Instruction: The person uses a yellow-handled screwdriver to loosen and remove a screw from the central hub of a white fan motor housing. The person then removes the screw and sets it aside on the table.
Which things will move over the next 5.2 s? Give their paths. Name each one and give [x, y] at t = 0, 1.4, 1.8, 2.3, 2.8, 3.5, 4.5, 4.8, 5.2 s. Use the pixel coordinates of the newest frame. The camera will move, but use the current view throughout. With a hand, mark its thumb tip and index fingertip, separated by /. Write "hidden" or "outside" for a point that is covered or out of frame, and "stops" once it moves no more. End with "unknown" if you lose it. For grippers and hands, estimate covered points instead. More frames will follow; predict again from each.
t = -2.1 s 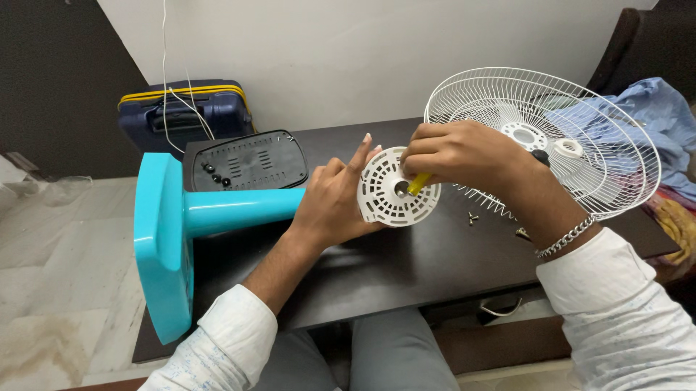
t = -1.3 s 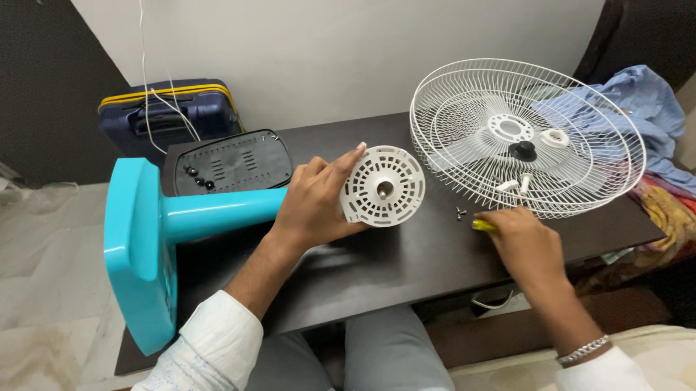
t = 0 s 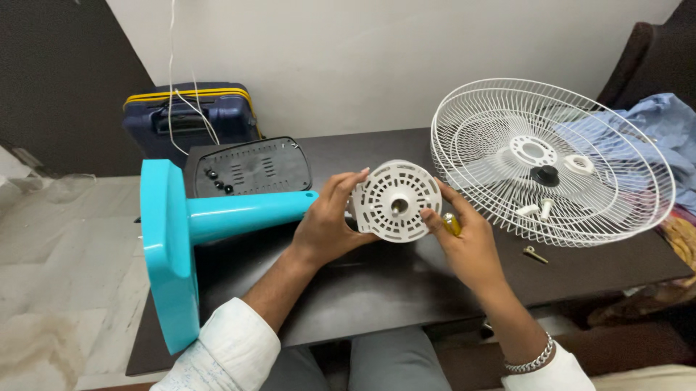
yellow-handled screwdriver: [450, 224] [463, 221] [462, 228] [461, 230] [442, 231] [422, 234] [424, 226] [421, 231] [429, 214]
white fan motor housing: [397, 201] [410, 201] [410, 203] [410, 204] [397, 195] [385, 190] stops
left hand: [382, 234]/[365, 171] [386, 245]/[374, 179] [386, 246]/[376, 181] [386, 248]/[372, 181] [369, 216]/[356, 197] [365, 219]/[349, 207] [365, 214]/[349, 201] [366, 220]/[362, 184] [384, 215]/[373, 191]
right hand: [421, 212]/[434, 182] [442, 201]/[443, 182] [442, 207]/[442, 189] [442, 208]/[445, 188] [424, 215]/[434, 191] [403, 223]/[418, 195] [396, 225]/[418, 197] [399, 226]/[411, 199] [401, 216]/[415, 208]

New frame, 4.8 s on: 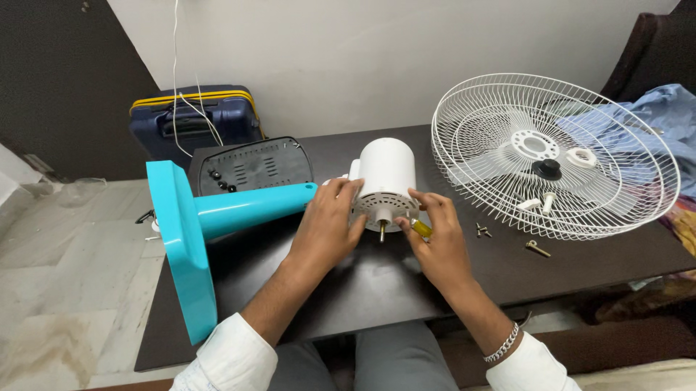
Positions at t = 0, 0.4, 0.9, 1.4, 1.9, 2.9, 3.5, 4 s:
yellow-handled screwdriver: [420, 227] [427, 210] [419, 206] [423, 209] [420, 209] [436, 205] [449, 201] [446, 195]
white fan motor housing: [386, 184] [387, 185] [386, 185] [387, 187] [381, 189] [387, 190] [403, 194] [398, 192]
turquoise fan stand: [198, 228] [198, 228] [198, 228] [198, 228] [198, 228] [185, 236] [169, 232] [179, 198]
left hand: [365, 217]/[359, 181] [382, 212]/[371, 189] [379, 208]/[372, 192] [382, 213]/[373, 189] [356, 238]/[341, 217] [379, 238]/[365, 211] [383, 233]/[365, 181] [376, 207]/[367, 165]
right hand: [397, 223]/[409, 195] [399, 212]/[414, 204] [397, 212]/[407, 207] [398, 211]/[409, 205] [397, 212]/[413, 183] [420, 198]/[424, 181] [404, 220]/[431, 162] [402, 207]/[434, 173]

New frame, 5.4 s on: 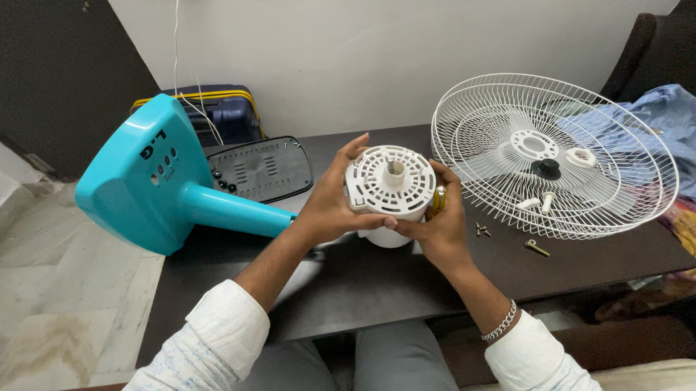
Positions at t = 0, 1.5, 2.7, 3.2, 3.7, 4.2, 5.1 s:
yellow-handled screwdriver: [437, 200] [435, 219] [467, 204] [441, 202] [478, 156] [450, 173] [458, 184]
white fan motor housing: [391, 192] [393, 202] [397, 205] [397, 205] [399, 205] [400, 206] [395, 201]
left hand: [394, 227]/[366, 136] [394, 247]/[385, 148] [410, 241]/[394, 143] [407, 240]/[395, 147] [410, 241]/[398, 149] [412, 246]/[395, 160] [400, 243]/[394, 190]
right hand: [386, 218]/[429, 166] [388, 234]/[430, 181] [577, 162]/[536, 202] [507, 150]/[495, 192] [470, 145]/[473, 184] [437, 174]/[454, 201] [430, 182]/[439, 195]

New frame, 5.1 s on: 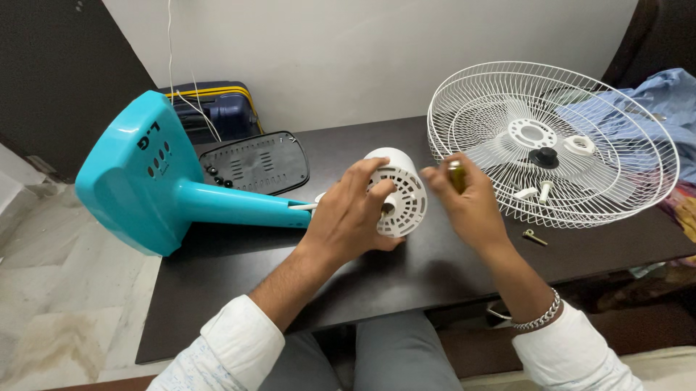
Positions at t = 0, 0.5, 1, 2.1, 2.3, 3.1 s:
yellow-handled screwdriver: [457, 176] [453, 215] [442, 197] [450, 191] [456, 213] [455, 213]
right hand: [428, 174]/[438, 187] [520, 279]/[509, 271] [520, 248]/[507, 250] [545, 239]/[526, 246] [436, 210]/[441, 217] [434, 214]/[443, 219]

